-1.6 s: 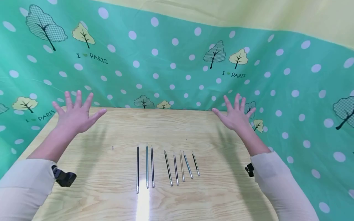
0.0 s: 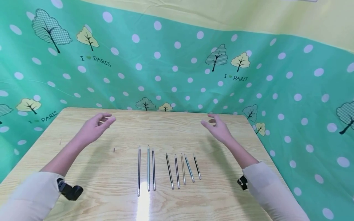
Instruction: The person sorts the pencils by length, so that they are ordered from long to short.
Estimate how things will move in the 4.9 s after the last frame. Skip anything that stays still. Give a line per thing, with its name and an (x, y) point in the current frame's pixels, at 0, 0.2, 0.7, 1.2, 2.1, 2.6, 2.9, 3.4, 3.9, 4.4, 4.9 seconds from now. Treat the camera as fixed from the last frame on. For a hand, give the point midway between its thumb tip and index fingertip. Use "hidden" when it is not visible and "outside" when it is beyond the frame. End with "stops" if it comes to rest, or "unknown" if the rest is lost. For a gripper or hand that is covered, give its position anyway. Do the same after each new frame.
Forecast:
long dark striped pencil: (139, 172) (139, 172) (139, 172) (139, 172) (139, 172) (139, 172) (139, 172) (139, 171) (138, 171) (134, 169) (126, 167)
left hand: (108, 117) (114, 121) (122, 131) (128, 143) (133, 155) (136, 157) (136, 157) (137, 157) (136, 156) (134, 155) (132, 154)
right hand: (204, 117) (197, 121) (186, 129) (174, 138) (157, 149) (149, 153) (147, 155) (145, 157) stops

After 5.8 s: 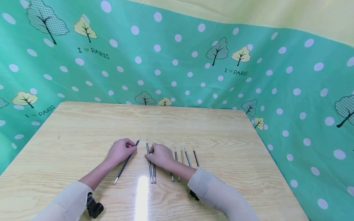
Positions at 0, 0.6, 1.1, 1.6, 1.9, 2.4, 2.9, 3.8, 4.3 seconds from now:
long dark striped pencil: (127, 161) (126, 159) (125, 157) (127, 154) (129, 152) (136, 149) (143, 145) (151, 144) (152, 143)
long teal pencil: (149, 162) (151, 159) (152, 158) (152, 154) (154, 151) (159, 146) (163, 144) stops
left hand: (131, 148) (130, 146) (128, 143) (128, 139) (129, 135) (136, 132) (141, 128) (147, 126) (149, 126)
right hand: (144, 155) (145, 155) (145, 152) (146, 147) (148, 145) (153, 139) (158, 136) stops

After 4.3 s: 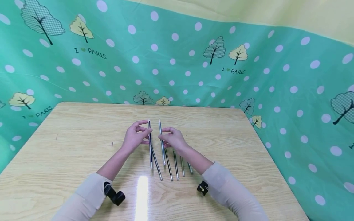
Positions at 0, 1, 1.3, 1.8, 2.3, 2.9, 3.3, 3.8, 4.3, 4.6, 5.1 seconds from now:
long dark striped pencil: (150, 143) (150, 141) (149, 139) (145, 135) (137, 130) (132, 130) (132, 133) stops
left hand: (147, 125) (147, 123) (146, 122) (141, 118) (134, 113) (128, 116) (129, 120) (130, 123) stops

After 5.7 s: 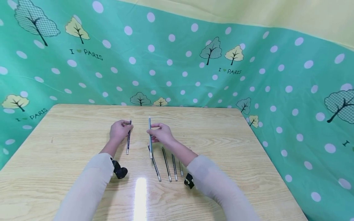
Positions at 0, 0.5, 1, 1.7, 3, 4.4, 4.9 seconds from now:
long teal pencil: (150, 138) (144, 134) (142, 132) (139, 135) stops
right hand: (145, 129) (140, 126) (138, 124) (136, 127) (134, 128) (136, 129) (137, 128)

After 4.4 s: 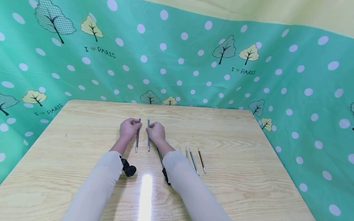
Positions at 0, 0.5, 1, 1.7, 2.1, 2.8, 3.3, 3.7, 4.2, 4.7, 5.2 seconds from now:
left hand: (137, 123) (137, 123) (137, 122) (137, 122) (137, 122) (152, 134) (156, 148) (157, 152) (159, 153) (163, 150) (160, 149)
right hand: (145, 128) (147, 126) (148, 124) (150, 127) (153, 130) (162, 137) (167, 147) (169, 151) (169, 153) (167, 153) (165, 154)

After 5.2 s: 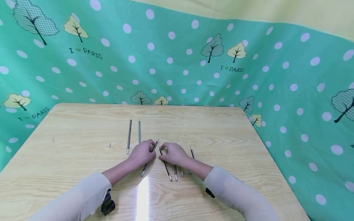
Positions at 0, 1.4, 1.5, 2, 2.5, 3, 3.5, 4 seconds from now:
dark blue striped pencil: (150, 158) (150, 152) (151, 151) (153, 147) (155, 144) stops
black and yellow striped pencil: (165, 164) (166, 157) (167, 155) (166, 150) (164, 148) (163, 147) stops
left hand: (151, 150) (150, 144) (150, 143) (153, 139) (153, 136) stops
right hand: (157, 154) (158, 147) (159, 146) (161, 140) (160, 138) (159, 136) (160, 134) (161, 133)

